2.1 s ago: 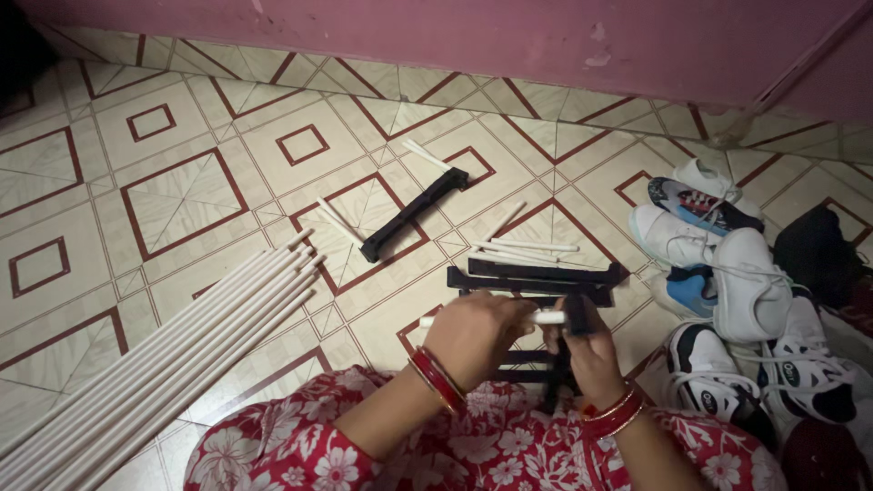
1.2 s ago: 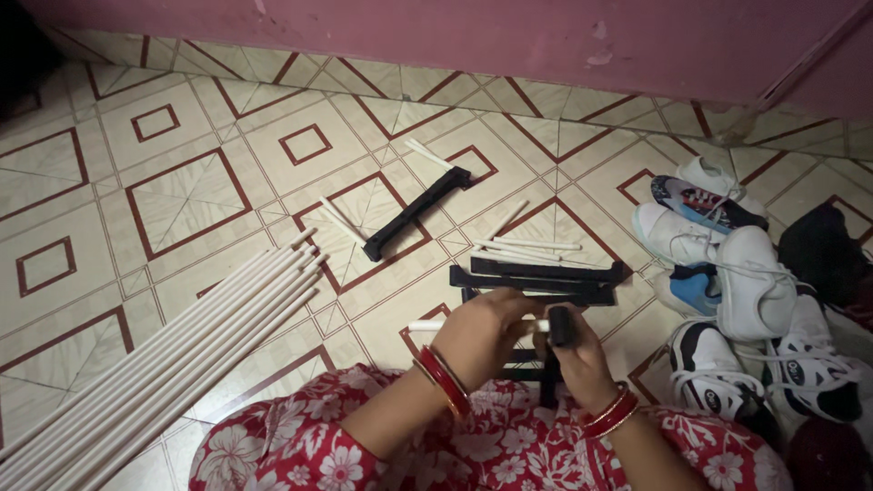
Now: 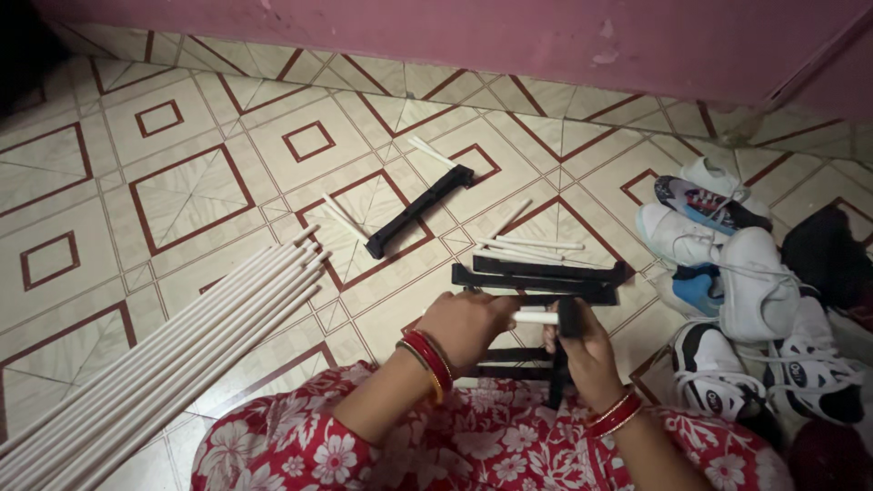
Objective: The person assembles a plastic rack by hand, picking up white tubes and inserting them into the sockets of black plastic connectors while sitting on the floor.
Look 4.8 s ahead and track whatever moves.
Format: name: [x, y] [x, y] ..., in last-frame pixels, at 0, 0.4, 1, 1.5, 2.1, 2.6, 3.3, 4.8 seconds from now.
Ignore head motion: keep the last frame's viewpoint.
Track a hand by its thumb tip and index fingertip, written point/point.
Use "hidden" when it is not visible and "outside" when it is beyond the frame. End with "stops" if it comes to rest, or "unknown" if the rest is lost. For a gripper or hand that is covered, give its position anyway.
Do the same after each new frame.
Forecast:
short white tube: [494, 318] [503, 312] [502, 326] [493, 329] [485, 339] [491, 320] [515, 311] [512, 309]
left hand: [505, 323]/[507, 312] [513, 318]/[514, 305] [518, 333]/[525, 326] [537, 334]/[548, 316] [532, 343]/[540, 324] [528, 322]/[535, 316] [497, 314]/[497, 313] [495, 311]/[497, 310]
right hand: [560, 325]/[553, 313] [570, 318]/[562, 315] [564, 324]/[556, 318] [560, 330]/[554, 315] [551, 337]/[548, 316] [559, 326]/[553, 299] [581, 315]/[573, 290] [578, 318]/[566, 307]

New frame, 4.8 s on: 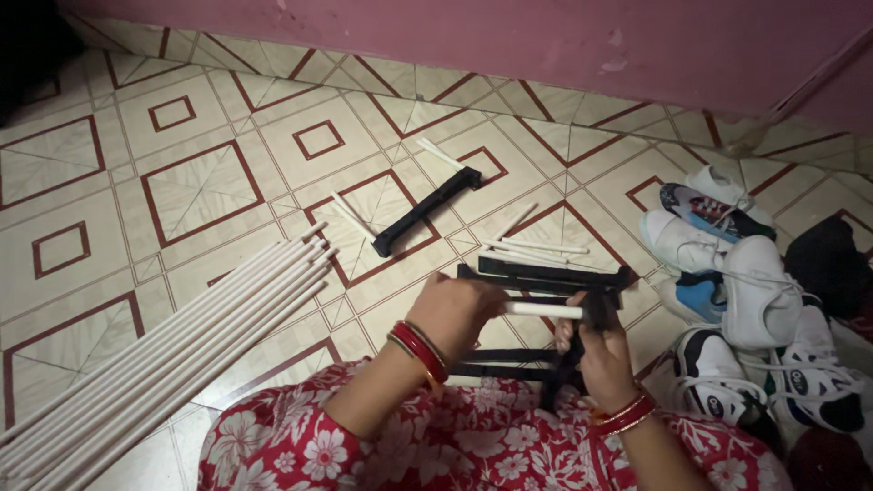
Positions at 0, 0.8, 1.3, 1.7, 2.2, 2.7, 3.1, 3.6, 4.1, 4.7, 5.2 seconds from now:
black plastic connector: [573, 349] [557, 359] [555, 358] [558, 355] [572, 353] [551, 359] [558, 355] [613, 329] [605, 337] [609, 316] [617, 320]
short white tube: [516, 308] [485, 338] [485, 327] [491, 322] [513, 313] [483, 332] [496, 320] [598, 245] [611, 235] [586, 229] [610, 203]
left hand: [498, 310]/[500, 309] [526, 333]/[525, 332] [530, 331]/[530, 328] [533, 328]/[532, 318] [507, 318]/[509, 312] [522, 341]/[531, 323] [516, 326]/[525, 316] [483, 275]/[469, 221] [538, 399]/[538, 387] [482, 333]/[487, 318] [476, 330]/[484, 319]
right hand: [581, 319]/[569, 308] [554, 339]/[546, 326] [551, 332]/[545, 320] [559, 327]/[553, 311] [576, 322]/[567, 314] [555, 340]/[551, 311] [560, 330]/[553, 313] [656, 285]/[640, 282] [666, 291]/[646, 286] [619, 301]/[603, 293] [635, 299]/[611, 302]

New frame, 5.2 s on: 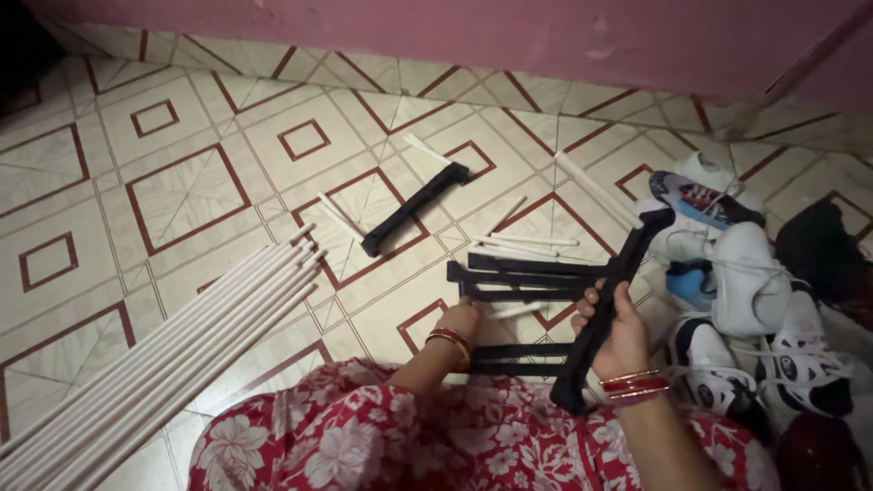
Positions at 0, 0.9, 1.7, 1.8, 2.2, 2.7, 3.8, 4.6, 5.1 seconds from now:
black plastic connector: [607, 306] [615, 282] [542, 249] [543, 251] [542, 254] [546, 246] [628, 255] [598, 260] [588, 261]
short white tube: [597, 190] [617, 165] [514, 162] [516, 161] [514, 159] [518, 154] [633, 124] [548, 150] [532, 160]
short white tube: [507, 311] [556, 307] [516, 275] [516, 279] [514, 286] [526, 278] [512, 281] [498, 298] [491, 313]
left hand: [470, 321]/[478, 310] [545, 346]/[537, 341] [519, 334]/[508, 308] [518, 335]/[504, 311] [522, 334]/[509, 313] [525, 331]/[515, 296] [478, 338]/[500, 323] [490, 343]/[500, 337] [498, 351]/[495, 352]
right hand: [624, 284]/[601, 288] [622, 286]/[594, 285] [565, 336]/[579, 306] [562, 342]/[575, 310] [549, 361]/[556, 321] [554, 388]/[557, 337] [621, 282]/[601, 264] [590, 291]/[569, 278] [584, 294]/[563, 281]

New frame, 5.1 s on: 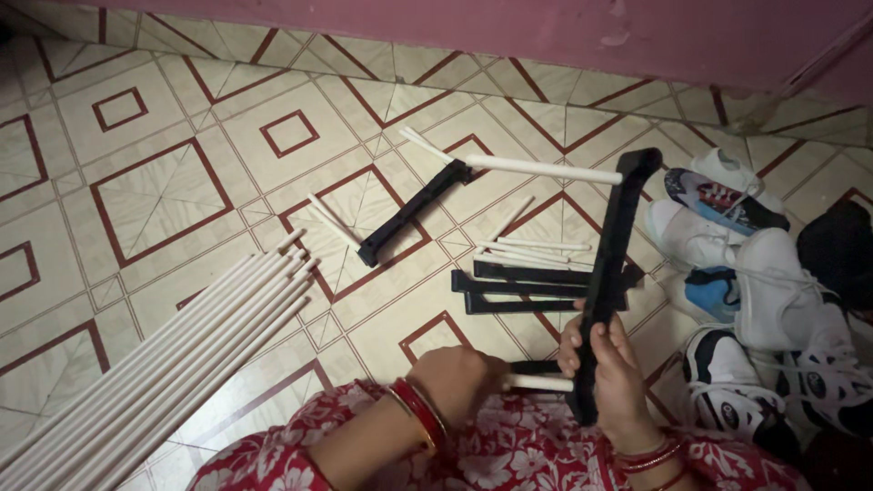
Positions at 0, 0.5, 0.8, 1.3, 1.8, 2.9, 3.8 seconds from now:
black plastic connector: [607, 284] [605, 283] [605, 283] [600, 283] [593, 285] [606, 280] [576, 293]
short white tube: [543, 169] [540, 169] [543, 173] [534, 174] [525, 178] [546, 170] [499, 192]
short white tube: [510, 381] [508, 379] [510, 376] [508, 379] [505, 383] [510, 375] [492, 403]
left hand: [507, 385]/[503, 385] [500, 386]/[496, 379] [488, 382]/[497, 376] [489, 387]/[508, 379] [502, 389]/[512, 378] [495, 382]/[497, 373] [392, 234]/[387, 203]
right hand: [603, 321]/[578, 304] [599, 322]/[575, 305] [594, 321]/[573, 306] [593, 319]/[569, 306] [588, 321]/[565, 308] [597, 316]/[576, 303] [578, 328]/[554, 320]

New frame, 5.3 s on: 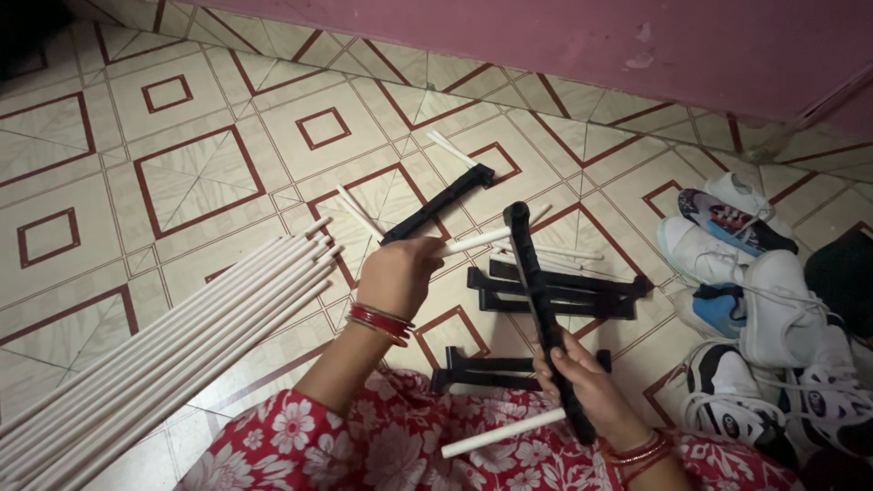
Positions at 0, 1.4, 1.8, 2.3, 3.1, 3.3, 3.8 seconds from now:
black plastic connector: [543, 321] [534, 329] [533, 329] [535, 327] [580, 299] [592, 294] [595, 291]
short white tube: [457, 245] [448, 258] [445, 263] [446, 258] [502, 208] [522, 198] [526, 194]
short white tube: [503, 432] [504, 445] [506, 448] [504, 444] [522, 395] [525, 384] [524, 383]
left hand: [439, 261]/[439, 248] [447, 266]/[451, 254] [448, 271]/[452, 257] [443, 271]/[445, 254] [523, 407]/[523, 406] [512, 393]/[527, 383] [526, 388]/[531, 381]
right hand: [554, 350]/[536, 347] [546, 359]/[525, 351] [545, 358]/[529, 356] [545, 356]/[527, 340] [583, 328]/[561, 319] [592, 323]/[573, 316] [594, 322]/[573, 312]

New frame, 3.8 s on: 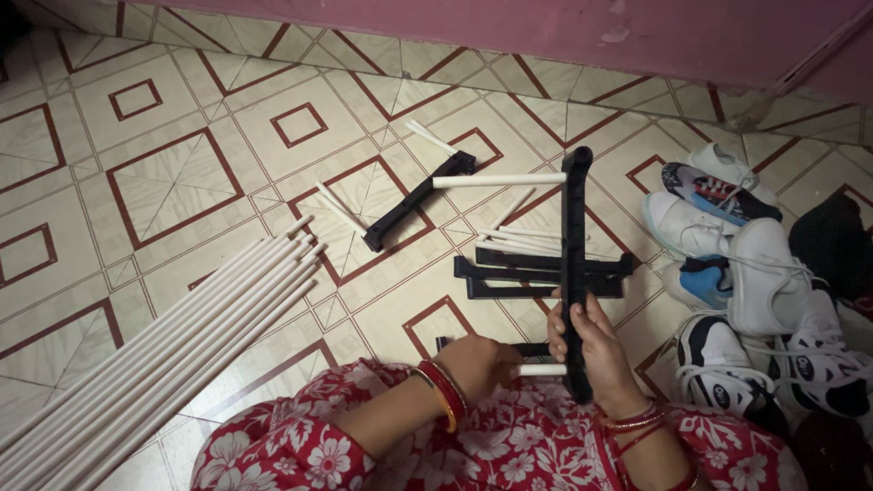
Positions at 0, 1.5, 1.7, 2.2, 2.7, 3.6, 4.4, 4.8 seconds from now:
black plastic connector: [574, 273] [587, 222] [495, 184] [424, 167] [409, 181] stops
short white tube: [499, 180] [575, 144] [479, 114] [411, 112] [410, 128] [416, 136] stops
short white tube: [509, 370] [458, 269] [388, 228] [334, 196] [329, 197] [337, 203] stops
left hand: [513, 374]/[519, 367] [512, 333]/[530, 288] [442, 271]/[459, 237] [396, 231]/[393, 204] [371, 228]/[383, 205] [433, 240]/[443, 209] [509, 257]/[509, 250] [479, 274]/[484, 264]
right hand: [576, 303]/[555, 295] [557, 309]/[555, 282] [546, 312]/[543, 286] [529, 316]/[524, 293] [519, 315]/[514, 295] [578, 299]/[583, 290] [584, 299]/[586, 293] [569, 306]/[567, 298]

